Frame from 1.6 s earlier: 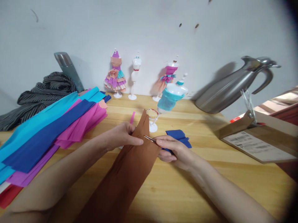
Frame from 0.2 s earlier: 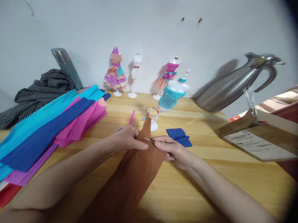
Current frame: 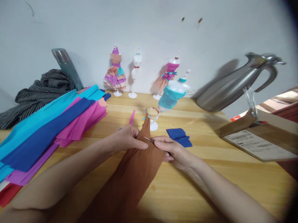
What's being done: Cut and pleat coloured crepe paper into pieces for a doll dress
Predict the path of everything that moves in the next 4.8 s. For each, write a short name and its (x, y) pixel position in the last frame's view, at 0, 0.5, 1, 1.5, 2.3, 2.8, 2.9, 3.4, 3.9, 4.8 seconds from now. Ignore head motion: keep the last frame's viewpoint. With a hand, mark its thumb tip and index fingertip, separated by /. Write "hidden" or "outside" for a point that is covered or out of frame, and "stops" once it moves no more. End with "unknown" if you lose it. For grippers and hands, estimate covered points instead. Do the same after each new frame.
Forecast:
long brown crepe paper sheet: (129, 177) (129, 176) (131, 173) (133, 174) (132, 178) (131, 179) (131, 179) (124, 179) (126, 178) (51, 121)
small brown crepe paper piece: hidden hidden hidden hidden hidden hidden (145, 131) (137, 132) stops
blue-handled thread snips: (157, 145) (156, 144) (159, 141) (159, 143) (156, 143) (155, 144) (155, 144) (155, 139) (164, 125) (147, 143)
left hand: (149, 149)/(150, 151) (148, 150)/(147, 151) (152, 145)/(144, 150) (152, 148)/(134, 147) (152, 148)/(134, 147) (151, 150)/(132, 147) (149, 151)/(132, 147) (147, 142)/(136, 145) (148, 163)/(151, 153) (76, 105)/(73, 102)
right hand: (153, 144)/(162, 151) (153, 143)/(161, 151) (156, 139)/(165, 148) (156, 141)/(166, 149) (153, 142)/(164, 150) (153, 142)/(161, 151) (153, 144)/(161, 151) (156, 139)/(151, 146) (157, 133)/(162, 136) (141, 148)/(143, 150)

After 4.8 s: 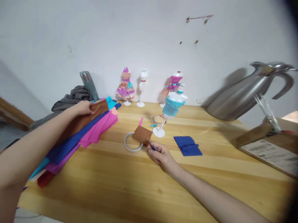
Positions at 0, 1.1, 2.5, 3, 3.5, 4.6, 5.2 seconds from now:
long brown crepe paper sheet: (77, 125) (54, 141) stops
blue-handled thread snips: (152, 146) (151, 148) (149, 156) (162, 155) hidden hidden hidden
wide magenta crepe paper sheet: hidden (96, 127) (130, 180) (141, 180) (138, 180) stops
narrow magenta crepe paper sheet: (97, 129) (99, 114) (119, 153) (126, 153) (113, 135) (89, 121) (90, 122)
left hand: (94, 113)/(93, 110) (103, 106)/(98, 112) (113, 142)/(114, 142) (135, 165)/(138, 160) (108, 130)/(104, 133) (90, 118)/(87, 120) (99, 133)/(94, 135)
right hand: (147, 149)/(149, 153) (144, 151)/(148, 154) (147, 157)/(144, 153) (157, 162)/(151, 162) (166, 165)/(165, 168) (159, 170)/(151, 168) (159, 168)/(152, 170)

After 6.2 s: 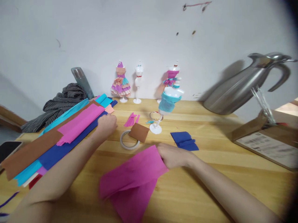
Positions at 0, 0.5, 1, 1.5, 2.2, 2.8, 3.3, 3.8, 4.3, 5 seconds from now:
blue-handled thread snips: hidden (163, 159) (175, 132) (173, 143) (170, 161) stops
peach crepe paper strip: (109, 115) (124, 121) (149, 132) (143, 134) (147, 136) (153, 135) (152, 135) (154, 132) (154, 123) (153, 130)
left hand: (116, 124)/(115, 123) (119, 114)/(121, 115) (136, 121)/(141, 120) (134, 121)/(138, 118) (146, 126)/(145, 130) (148, 130)/(147, 128) (144, 132)/(148, 125) (131, 112)/(132, 123) (128, 112)/(125, 119) (141, 131)/(150, 123)
right hand: (156, 165)/(148, 166) (167, 159)/(163, 163) (164, 128)/(161, 134) unknown

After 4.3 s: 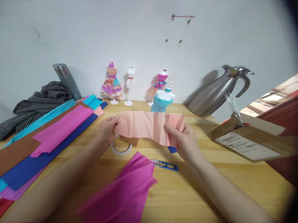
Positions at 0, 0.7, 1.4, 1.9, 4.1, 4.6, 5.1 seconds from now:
peach crepe paper strip: (148, 126) (147, 134) (145, 139) (144, 132) (144, 141) (143, 140) (144, 137)
left hand: (120, 115)/(117, 123) (135, 136)/(144, 127) (147, 144)/(147, 138) (144, 139)/(145, 134) (143, 139)/(143, 135) (146, 140)/(145, 134) unknown
right hand: (164, 125)/(164, 122) (153, 135)/(152, 130) (146, 143)/(145, 134) (148, 141)/(144, 128) (146, 141)/(144, 141) (146, 139)/(143, 144) (149, 135)/(151, 142)

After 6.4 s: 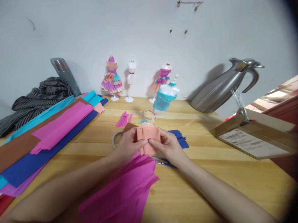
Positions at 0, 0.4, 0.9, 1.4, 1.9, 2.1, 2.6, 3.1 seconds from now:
peach crepe paper strip: (149, 139) (145, 137) (144, 139) (142, 133) (152, 122) (144, 130) (135, 134) (135, 134)
left hand: (149, 140)/(146, 134) (148, 136)/(146, 130) (148, 138)/(146, 135) (144, 132)/(143, 130) (132, 117)/(131, 117) (121, 117)/(120, 117) (122, 126)/(121, 130) (122, 128)/(119, 133)
right hand: (148, 139)/(145, 135) (149, 135)/(146, 131) (149, 138)/(153, 140) (145, 142)/(143, 139) (157, 127)/(155, 126) (148, 131)/(150, 133) (137, 136)/(140, 135) (137, 136)/(141, 135)

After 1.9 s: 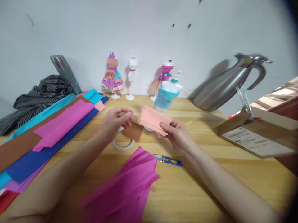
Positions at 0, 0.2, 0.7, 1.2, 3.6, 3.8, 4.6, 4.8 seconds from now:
peach crepe paper strip: (154, 120) (145, 128) (136, 132) (136, 132) (143, 142) (144, 144) (145, 148) (144, 148)
left hand: (133, 114)/(132, 115) (122, 115)/(121, 115) (123, 124)/(122, 128) (123, 126)/(120, 131) (142, 125)/(140, 140) (147, 129)/(148, 146) (153, 141)/(150, 152) (153, 138)/(152, 153)
right hand: (158, 125)/(157, 124) (149, 129)/(151, 131) (138, 134)/(141, 133) (138, 134)/(142, 133) (151, 143)/(149, 140) stops

